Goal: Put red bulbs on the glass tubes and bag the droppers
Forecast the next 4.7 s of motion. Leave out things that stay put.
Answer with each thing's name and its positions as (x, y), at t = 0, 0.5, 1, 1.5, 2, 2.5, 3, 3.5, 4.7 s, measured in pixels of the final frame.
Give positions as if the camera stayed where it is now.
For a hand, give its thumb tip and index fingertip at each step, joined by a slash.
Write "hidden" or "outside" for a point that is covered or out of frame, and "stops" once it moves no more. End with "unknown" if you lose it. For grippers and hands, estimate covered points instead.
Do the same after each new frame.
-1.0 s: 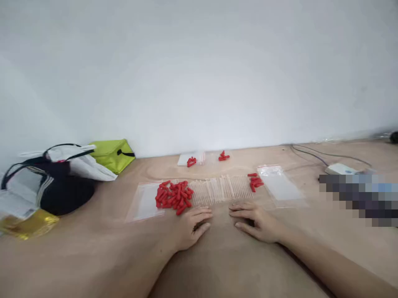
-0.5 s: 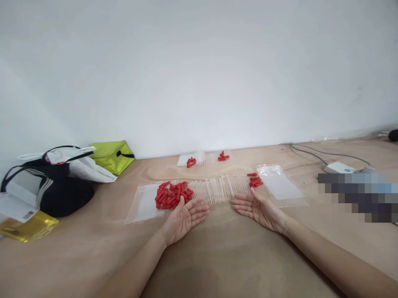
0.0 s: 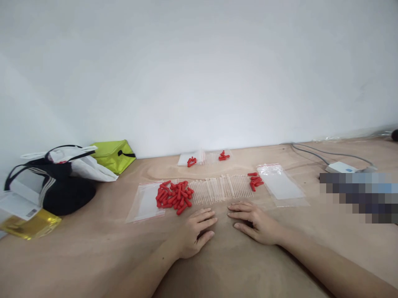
red rubber bulb: (252, 174) (252, 174) (252, 174) (253, 173) (253, 172) (254, 171) (226, 192) (221, 200) (222, 208)
clear glass tube: hidden hidden hidden hidden hidden (209, 198) (210, 199) (213, 201) (216, 207)
left hand: (213, 235)/(220, 222) (212, 234)/(219, 219) (204, 204)/(206, 203) (210, 184)/(206, 187) (208, 184)/(204, 186) (207, 199)/(209, 201) (205, 203)/(208, 202) (207, 203)/(212, 202) (212, 209)/(219, 207)
right hand: (238, 227)/(226, 219) (237, 225)/(226, 216) (242, 190)/(241, 193) (241, 176)/(240, 177) (252, 173)/(251, 174) (251, 173)/(252, 175) (228, 193)/(223, 192) (223, 203)/(218, 204) (221, 209)/(219, 210)

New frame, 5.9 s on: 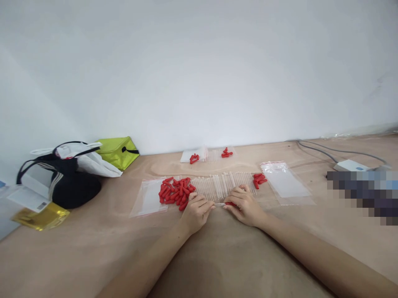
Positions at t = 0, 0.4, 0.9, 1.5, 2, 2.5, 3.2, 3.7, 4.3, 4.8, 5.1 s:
red rubber bulb: (229, 204) (242, 187) (274, 162) (267, 166) hidden hidden (262, 172) stops
clear glass tube: (218, 204) (225, 184) (258, 167) (274, 181) hidden hidden hidden hidden hidden hidden hidden
red rubber bulb: hidden hidden hidden hidden (261, 177) (254, 174) (235, 187) (231, 192) (228, 198) (228, 203) (229, 204)
clear glass tube: hidden hidden hidden hidden hidden hidden hidden (216, 191) (217, 198) (219, 203) (219, 203)
left hand: (215, 205)/(215, 207) (210, 199)/(206, 186) (203, 196)/(202, 191) (201, 195)/(200, 191) (198, 192)/(190, 187) (204, 188)/(200, 187) (216, 181)/(211, 183) (209, 193)/(213, 194) (209, 200)/(215, 201) (210, 204)/(217, 205) (209, 205)/(217, 206)
right hand: (225, 206)/(225, 207) (238, 188)/(235, 187) (263, 163)/(267, 165) (261, 168)/(266, 174) (258, 182)/(256, 180) (247, 172)/(246, 173) (236, 190)/(230, 186) (231, 196)/(227, 195) (228, 202)/(223, 201) (228, 206)/(223, 205) (227, 208)/(224, 207)

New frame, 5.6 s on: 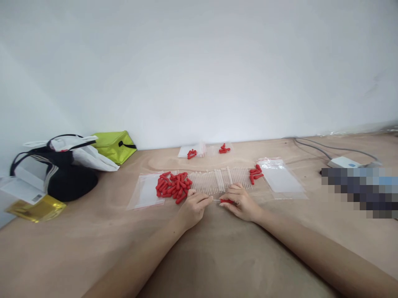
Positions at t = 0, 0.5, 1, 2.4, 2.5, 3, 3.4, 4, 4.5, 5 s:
red rubber bulb: (225, 200) (225, 196) (226, 198) (255, 158) (258, 160) (259, 165) stops
clear glass tube: (216, 199) (216, 196) (216, 200) (264, 171) (266, 175) hidden hidden hidden hidden hidden
red rubber bulb: hidden hidden hidden hidden hidden hidden (258, 170) (236, 182) (235, 178) (223, 195)
clear glass tube: hidden hidden hidden hidden hidden hidden hidden hidden (214, 180) (211, 193)
left hand: (206, 200)/(215, 202) (211, 199)/(214, 199) (210, 200)/(212, 202) (211, 198)/(213, 192) (210, 197)/(211, 191) (209, 196)/(209, 192) (216, 181)/(211, 182) (218, 176)/(212, 176) (213, 179)/(214, 180) (204, 196)/(209, 195)
right hand: (221, 205)/(220, 204) (222, 200)/(219, 198) (224, 202)/(222, 201) (254, 162)/(254, 160) (258, 163)/(259, 162) (258, 176)/(258, 173) (256, 173)/(257, 173) (231, 182)/(232, 184) (236, 181)/(233, 176) (222, 197)/(219, 194)

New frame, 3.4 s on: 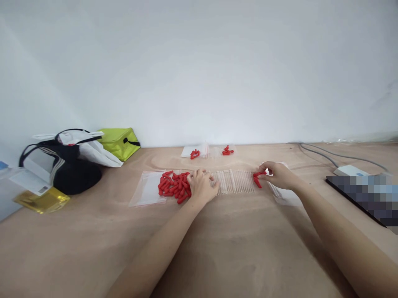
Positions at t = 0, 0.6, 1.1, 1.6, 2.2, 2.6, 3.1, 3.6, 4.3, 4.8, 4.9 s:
red rubber bulb: (261, 173) (239, 184) (238, 180) (225, 196) (226, 198) (225, 200) (227, 197) (228, 202) (230, 187) (267, 166) (266, 166)
clear glass tube: hidden hidden (216, 181) (213, 194) (217, 197) (217, 199) (218, 198) (217, 201) (218, 197) (272, 183) (272, 184)
left hand: (219, 182)/(213, 182) (221, 177)/(214, 177) (216, 180)/(216, 181) (206, 196)/(211, 196) (208, 199)/(215, 199) (207, 200)/(216, 201) (211, 199)/(216, 198) (212, 201)/(212, 205) (218, 205)/(218, 198) (212, 202)/(215, 195) (212, 202)/(214, 196)
right hand: (260, 176)/(260, 176) (234, 184)/(235, 186) (239, 183)/(236, 178) (225, 198)/(221, 196) (224, 200)/(220, 197) (224, 201)/(221, 201) (223, 200)/(223, 199) (224, 204)/(223, 204) (225, 189)/(226, 181) (265, 168)/(266, 166) (264, 170)/(265, 166)

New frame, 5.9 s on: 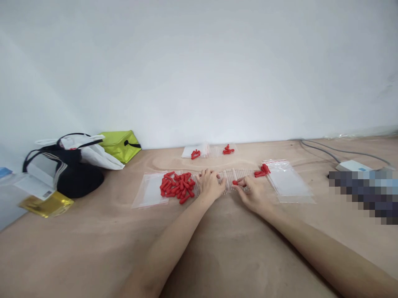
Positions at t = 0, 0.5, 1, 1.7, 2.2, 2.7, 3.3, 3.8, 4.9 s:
red rubber bulb: (236, 183) (243, 183) (231, 192) (227, 199) (226, 201) (227, 202) (232, 199) (230, 202) (265, 168)
clear glass tube: hidden hidden (215, 196) (218, 199) (219, 201) (220, 201) (219, 199) (218, 201) (274, 186)
left hand: (224, 179)/(220, 181) (226, 176)/(222, 176) (211, 197)/(214, 197) (213, 200)/(218, 201) (213, 201)/(219, 202) (216, 202)/(221, 203) (212, 200)/(213, 203) (212, 201)/(214, 205) (214, 202)/(216, 196)
right hand: (236, 185)/(238, 189) (239, 185)/(236, 181) (229, 197)/(227, 190) (226, 202)/(220, 200) (226, 204)/(222, 204) (226, 205)/(224, 205) (229, 202)/(227, 202) (226, 204)/(226, 205) (259, 171)/(261, 169)

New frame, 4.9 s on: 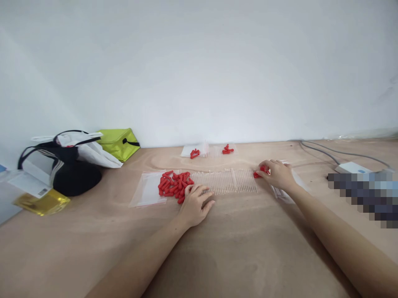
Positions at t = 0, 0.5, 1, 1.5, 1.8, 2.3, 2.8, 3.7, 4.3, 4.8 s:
red rubber bulb: (257, 175) (256, 174) (240, 192) (233, 204) (233, 204) (229, 199) (228, 199) (229, 204) (232, 204) (232, 201)
left hand: (212, 201)/(215, 196) (212, 202)/(215, 196) (223, 179)/(224, 180) (235, 174)/(228, 174) (233, 172)/(229, 172) (210, 200)/(213, 202) (212, 200)/(214, 201) (213, 201)/(219, 203) (217, 203)/(220, 206) (218, 202)/(221, 202)
right hand: (258, 171)/(260, 169) (259, 174)/(259, 176) (240, 194)/(240, 194) (232, 209)/(231, 208) (231, 209)/(230, 208) (229, 203)/(223, 200) (229, 201)/(224, 200) (228, 204)/(226, 205) (226, 208)/(227, 208) (227, 204)/(227, 203)

